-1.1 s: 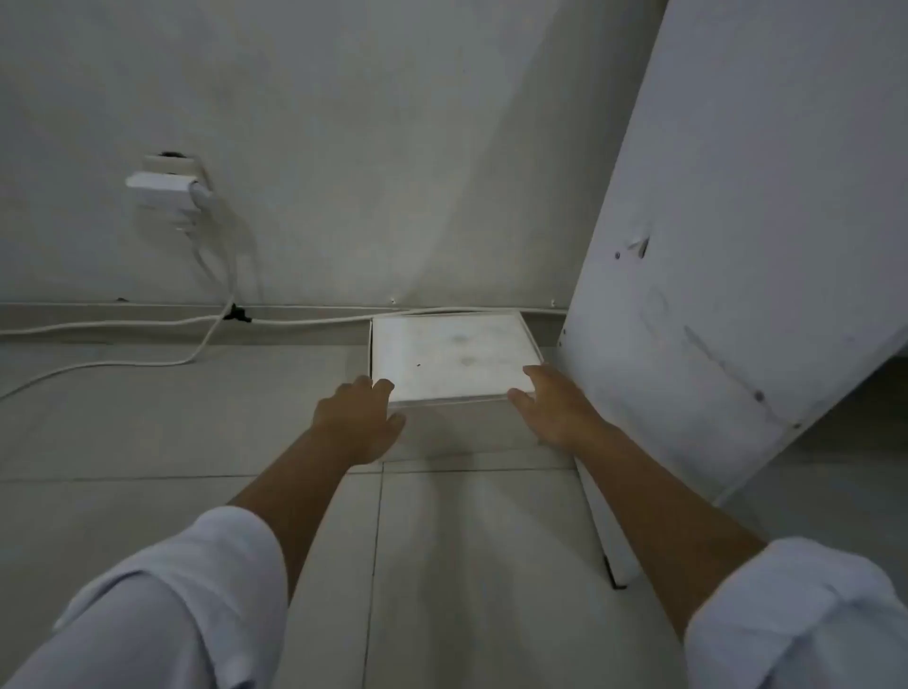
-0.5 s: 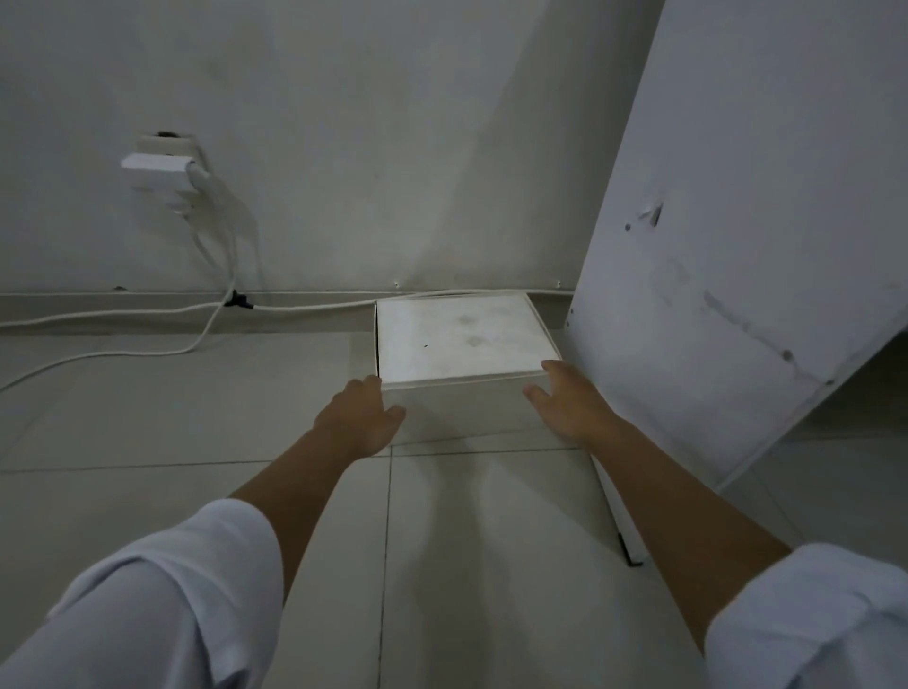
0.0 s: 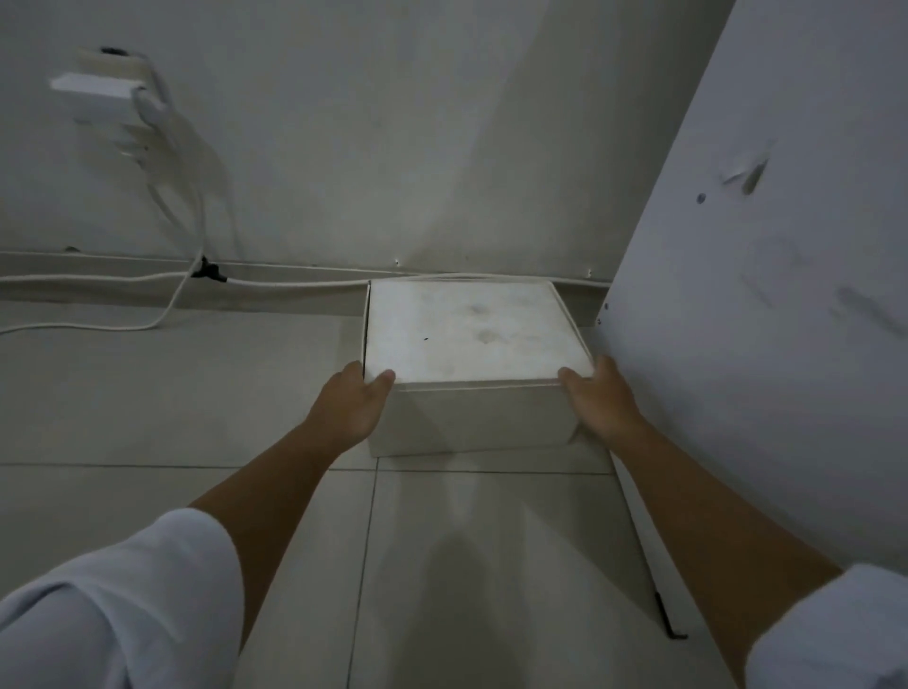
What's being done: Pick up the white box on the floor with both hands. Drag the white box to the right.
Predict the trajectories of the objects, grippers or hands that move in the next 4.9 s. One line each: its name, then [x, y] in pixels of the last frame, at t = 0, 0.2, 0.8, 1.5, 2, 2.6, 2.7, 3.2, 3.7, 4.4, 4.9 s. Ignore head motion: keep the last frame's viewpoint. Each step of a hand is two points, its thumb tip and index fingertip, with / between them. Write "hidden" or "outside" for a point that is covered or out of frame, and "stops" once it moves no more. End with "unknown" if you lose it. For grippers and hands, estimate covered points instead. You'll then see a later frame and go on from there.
white box: [475, 361] [476, 362] [469, 382] [413, 495] outside outside outside outside outside outside outside
left hand: [387, 370]/[370, 380] [384, 351]/[368, 368] [369, 381]/[366, 387] [217, 477]/[242, 479] outside/[194, 680] outside outside outside outside outside outside
right hand: [560, 369]/[584, 366] [561, 357]/[576, 364] [560, 371]/[568, 372] [586, 469]/[607, 463] [684, 677]/[709, 628] outside outside outside outside outside outside

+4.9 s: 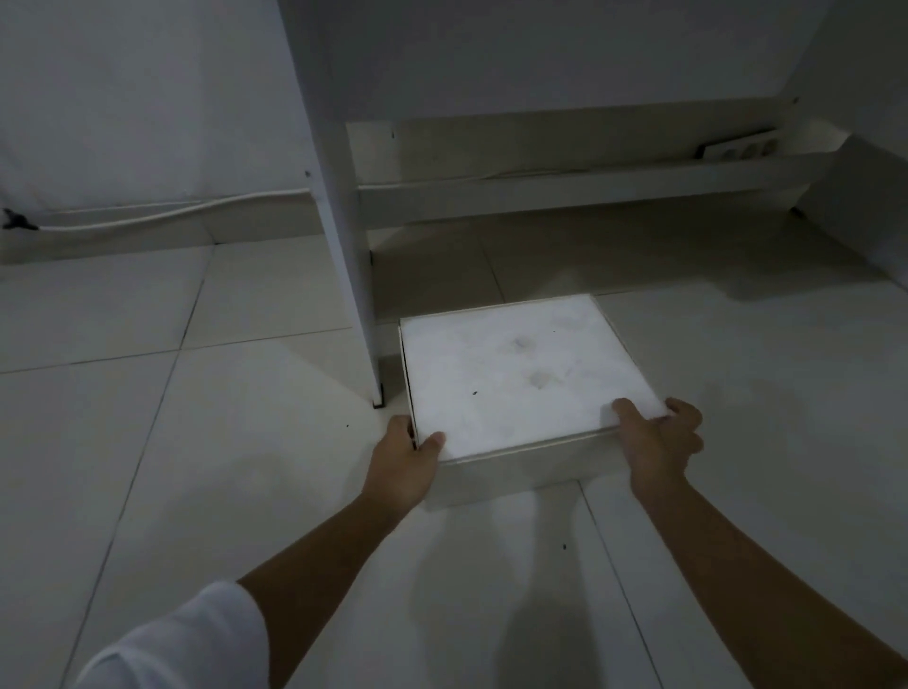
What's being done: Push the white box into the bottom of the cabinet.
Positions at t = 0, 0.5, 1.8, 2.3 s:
white box: [525, 398] [500, 389] [452, 325] [435, 303]
left hand: [435, 428]/[421, 424] [493, 482]/[482, 465] [420, 421]/[395, 359] [427, 407]/[403, 342]
right hand: [615, 405]/[664, 404] [555, 406]/[585, 398] [494, 383]/[529, 338] [494, 344]/[502, 309]

